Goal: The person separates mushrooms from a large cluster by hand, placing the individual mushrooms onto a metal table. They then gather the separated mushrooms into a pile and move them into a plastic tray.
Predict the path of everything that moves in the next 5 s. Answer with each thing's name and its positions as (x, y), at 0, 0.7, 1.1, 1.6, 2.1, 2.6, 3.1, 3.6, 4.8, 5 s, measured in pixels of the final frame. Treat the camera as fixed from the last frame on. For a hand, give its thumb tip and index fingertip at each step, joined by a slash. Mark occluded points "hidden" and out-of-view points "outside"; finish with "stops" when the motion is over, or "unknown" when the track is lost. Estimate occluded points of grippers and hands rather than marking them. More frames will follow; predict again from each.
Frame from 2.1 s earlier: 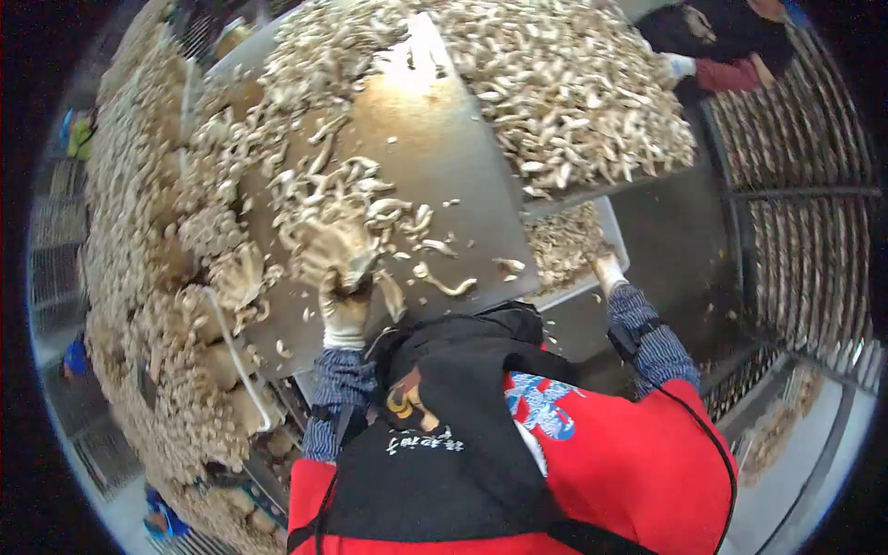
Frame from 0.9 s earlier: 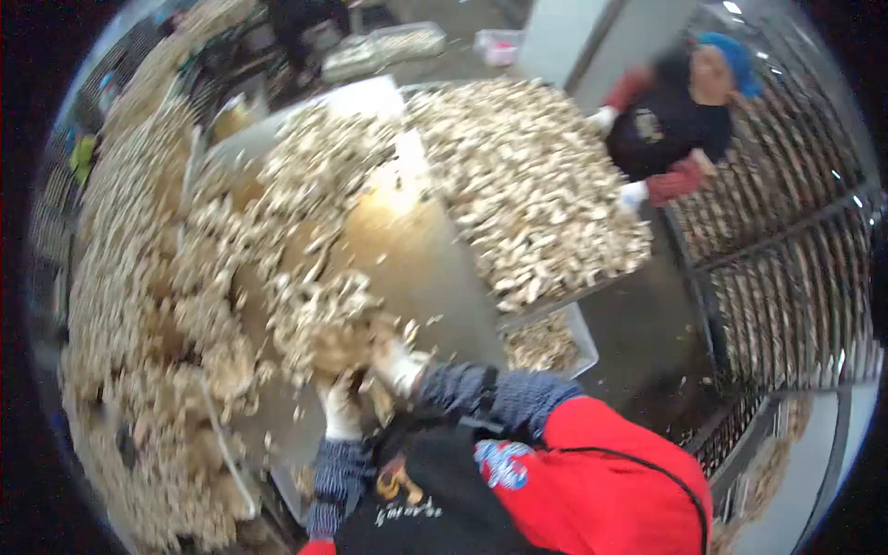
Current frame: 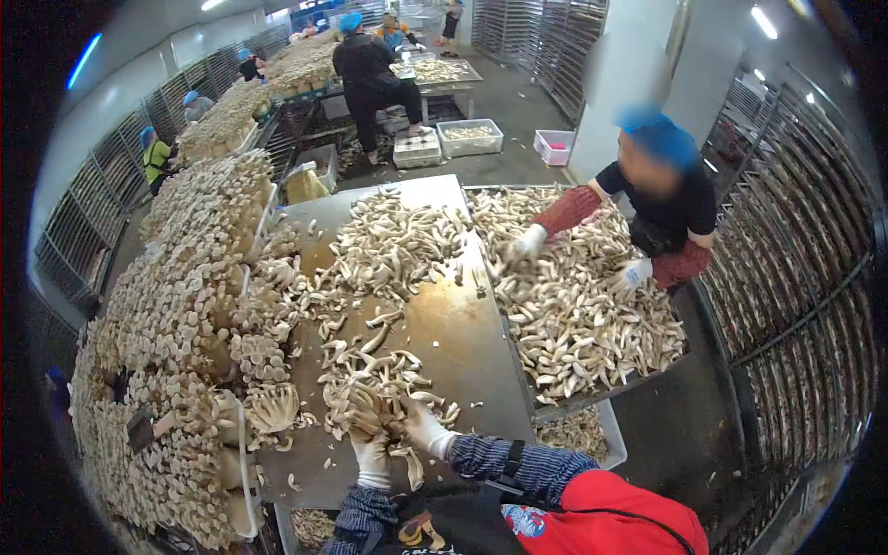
large mushroom cluster: (368, 413) (358, 411) (365, 413) (358, 410) (365, 420) (359, 420) (354, 413) (350, 408) (381, 411) (349, 411)
left hand: (388, 428)/(366, 407) (370, 422)/(361, 408) (375, 428)/(367, 411) (367, 429)/(359, 417) (371, 438)/(361, 414) (380, 435)/(364, 415) (371, 420)/(366, 408) (359, 420)/(362, 409) (395, 430)/(384, 410) (364, 413)/(364, 401)
right hand: (391, 421)/(392, 398) (387, 414)/(387, 393) (390, 404)/(388, 396) (390, 402)/(391, 384) (394, 421)/(390, 409) (391, 427)/(387, 417) (392, 416)/(387, 411) (404, 393)/(400, 383) (389, 421)/(384, 415) (396, 403)/(391, 396)

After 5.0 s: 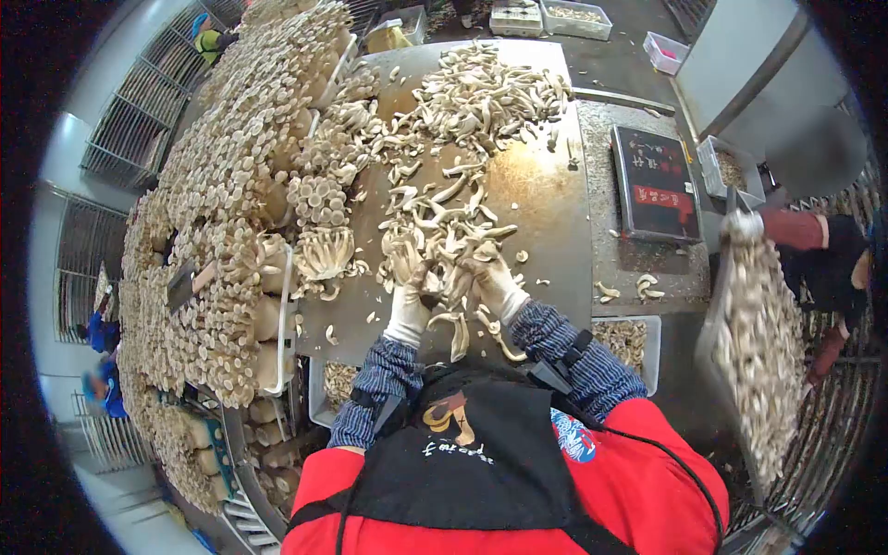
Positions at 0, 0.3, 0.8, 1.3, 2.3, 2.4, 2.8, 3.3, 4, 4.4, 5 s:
large mushroom cluster: (407, 261) (436, 273) (424, 263) (418, 271) (445, 263) (457, 270) hidden hidden hidden hidden hidden
pile of separated mushrooms: (444, 225) (444, 225) (444, 225) (444, 225) (444, 225) (444, 225) (444, 225) (444, 225) (427, 229) (443, 224) (447, 234)
left hand: (423, 266)/(426, 252) (444, 281)/(449, 262) (433, 277)/(437, 268) (433, 274)/(430, 262) (454, 271)/(445, 252) (466, 279)/(465, 265) (447, 288)/(442, 284) (460, 329)/(454, 315) (396, 250)/(390, 244) (393, 246)/(361, 230) (339, 273)/(314, 257)
right hand: (462, 260)/(458, 252) (454, 269)/(444, 260) (458, 256)/(460, 247) (448, 248)/(447, 236) (481, 256)/(473, 249) (470, 269)/(465, 252) (491, 268)/(497, 264) (611, 358)/(618, 352) (439, 256)/(457, 236) (431, 233)/(438, 223) (535, 113)/(540, 106)

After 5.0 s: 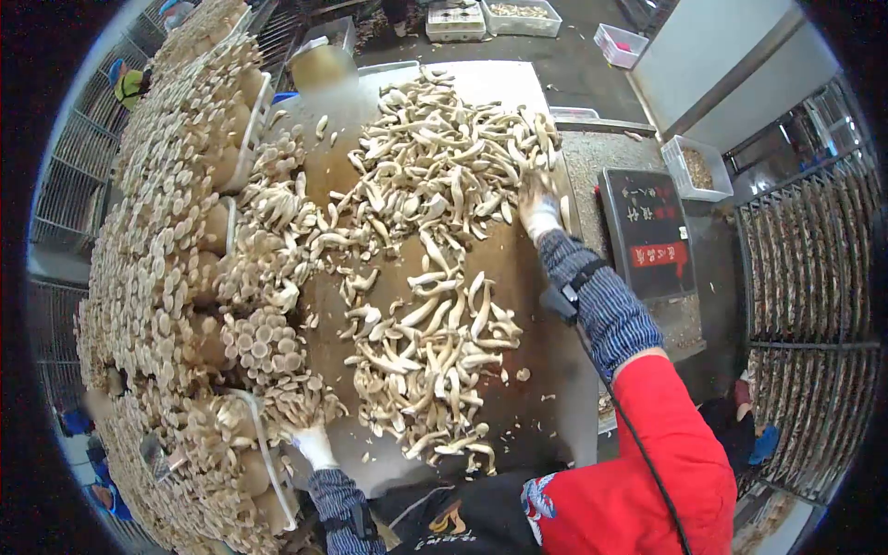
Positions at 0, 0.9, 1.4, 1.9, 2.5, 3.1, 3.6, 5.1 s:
fan-shaped mushroom cluster: (298, 402) (292, 399) (295, 403) (310, 390) stops
left hand: (315, 419)/(282, 408) (313, 414)/(275, 398) (310, 420)/(284, 411) (350, 418)/(317, 426) (344, 416)/(316, 423) (345, 414)/(323, 417) (362, 435)/(357, 419) (387, 443)/(375, 425)
right hand: (524, 187)/(529, 174) (506, 177)/(512, 167) (621, 409)/(626, 392) (599, 346)/(608, 326) (454, 121)/(453, 109) (526, 303)/(523, 285) (637, 441)/(636, 435) (588, 449)/(592, 430)

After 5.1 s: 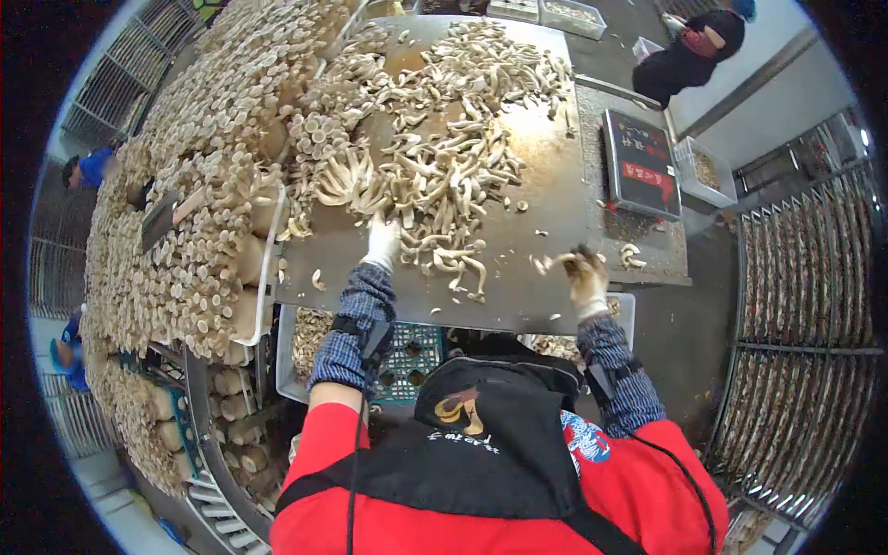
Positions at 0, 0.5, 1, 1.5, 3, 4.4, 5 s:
fan-shaped mushroom cluster: (346, 178) (346, 178) (346, 178) (338, 164) (340, 156) (340, 158) (342, 182)
pile of separated mushrooms: (444, 187) (444, 187) (444, 187) (444, 187) (442, 191) (439, 178) (461, 124)
left hand: (397, 217)/(392, 203) (429, 248)/(418, 228) (404, 232)/(397, 218) (383, 205)/(369, 180) (392, 177)/(388, 164) (339, 164)/(321, 174) (342, 191)/(324, 195)
right hand: (575, 259)/(579, 244) (617, 311)/(622, 305) (519, 289)/(517, 283) (480, 258)/(480, 253) (468, 186)/(468, 177) (443, 172)/(454, 139) (412, 154)/(411, 130)

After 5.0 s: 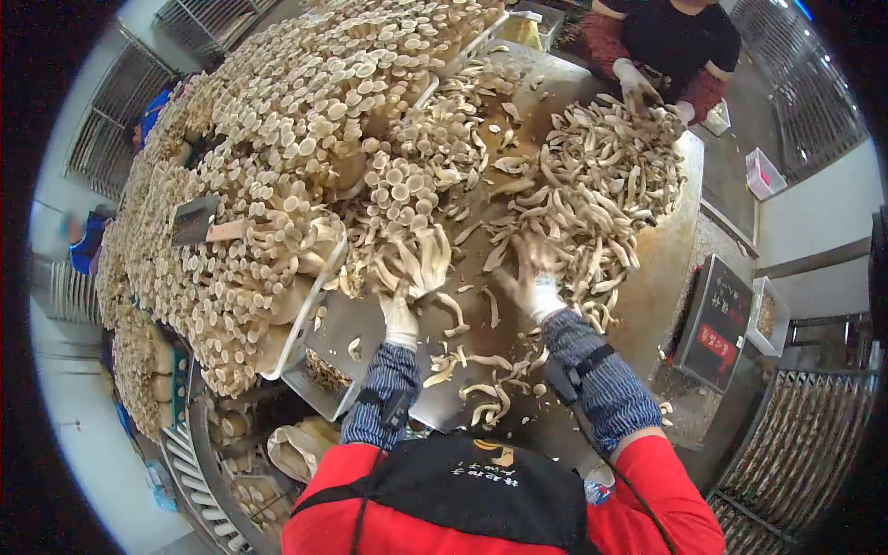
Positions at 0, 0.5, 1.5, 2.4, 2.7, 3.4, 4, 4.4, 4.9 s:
fan-shaped mushroom cluster: (413, 261) (452, 291) (497, 329) (488, 332) (487, 333) (474, 326) (473, 321) hidden hidden
left hand: (409, 282)/(388, 270) (430, 290)/(445, 282) (508, 357)/(506, 329) (497, 341)/(498, 331) (501, 352)/(500, 330) (470, 322)/(479, 316) (462, 320)/(474, 322) (443, 308)/(472, 314) (397, 278)/(373, 259)
right hand: (504, 278)/(513, 245) (474, 306)/(490, 285) (529, 344)/(535, 330) (542, 347)/(540, 346) (537, 345)/(538, 347) (556, 331)/(546, 323) (504, 334)/(503, 320) (515, 320)/(517, 294) (559, 288)/(562, 287)

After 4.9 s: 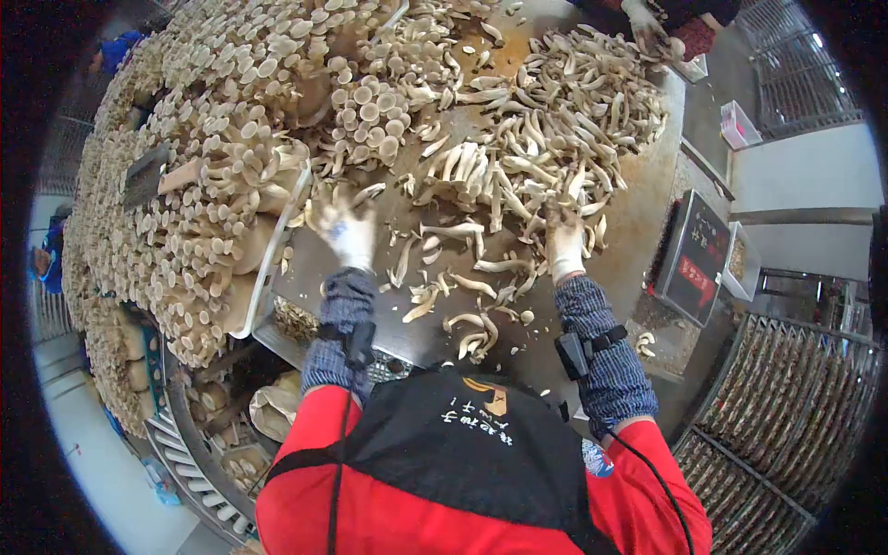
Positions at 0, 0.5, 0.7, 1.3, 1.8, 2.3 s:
pile of separated mushrooms: (548, 164) (548, 164) (548, 164) (537, 207) (521, 214) (533, 175)
left hand: (370, 203)/(342, 185) (399, 240)/(377, 213) (340, 256)/(314, 237) (475, 250)/(477, 217) (459, 357)/(475, 312) (571, 265)/(594, 236)
right hand: (548, 206)/(550, 207) (423, 213)/(409, 188) (414, 190)/(411, 186) (559, 290)/(562, 275) (609, 397)/(617, 395) (553, 414)/(568, 403)

